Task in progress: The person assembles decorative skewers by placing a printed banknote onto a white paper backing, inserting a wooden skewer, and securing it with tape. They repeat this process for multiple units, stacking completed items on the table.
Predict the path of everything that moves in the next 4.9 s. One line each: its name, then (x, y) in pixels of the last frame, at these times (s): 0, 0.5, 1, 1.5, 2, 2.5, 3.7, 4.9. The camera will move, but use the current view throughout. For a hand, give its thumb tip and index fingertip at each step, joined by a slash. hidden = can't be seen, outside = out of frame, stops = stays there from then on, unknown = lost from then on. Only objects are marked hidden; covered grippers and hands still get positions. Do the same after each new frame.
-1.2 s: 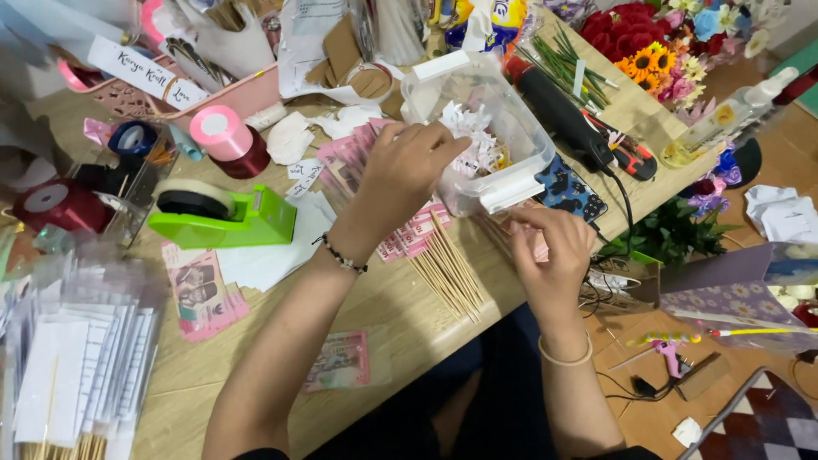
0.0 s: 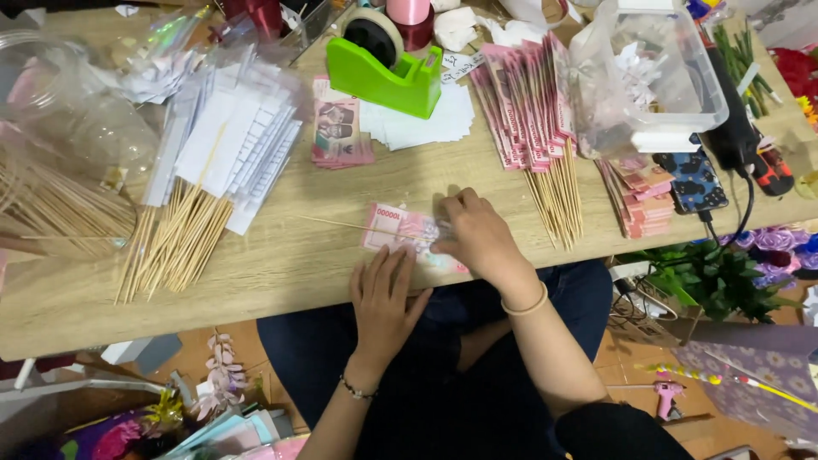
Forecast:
pink banknote in clear sleeve with skewer: (414, 239) (468, 257) (475, 199) (473, 197) stops
left hand: (432, 287)/(415, 251) (438, 289)/(429, 260) (462, 250)/(461, 218) (461, 256)/(461, 221) (461, 259)/(457, 216) (461, 260)/(466, 235) (474, 271)/(478, 238) (471, 243)/(468, 214)
right hand: (439, 251)/(443, 205) (495, 268)/(505, 262) (487, 219)/(511, 198) (479, 251)/(485, 215) (473, 246)/(481, 218) (475, 247)/(483, 228) (490, 257)/(493, 249) (490, 240)/(496, 239)

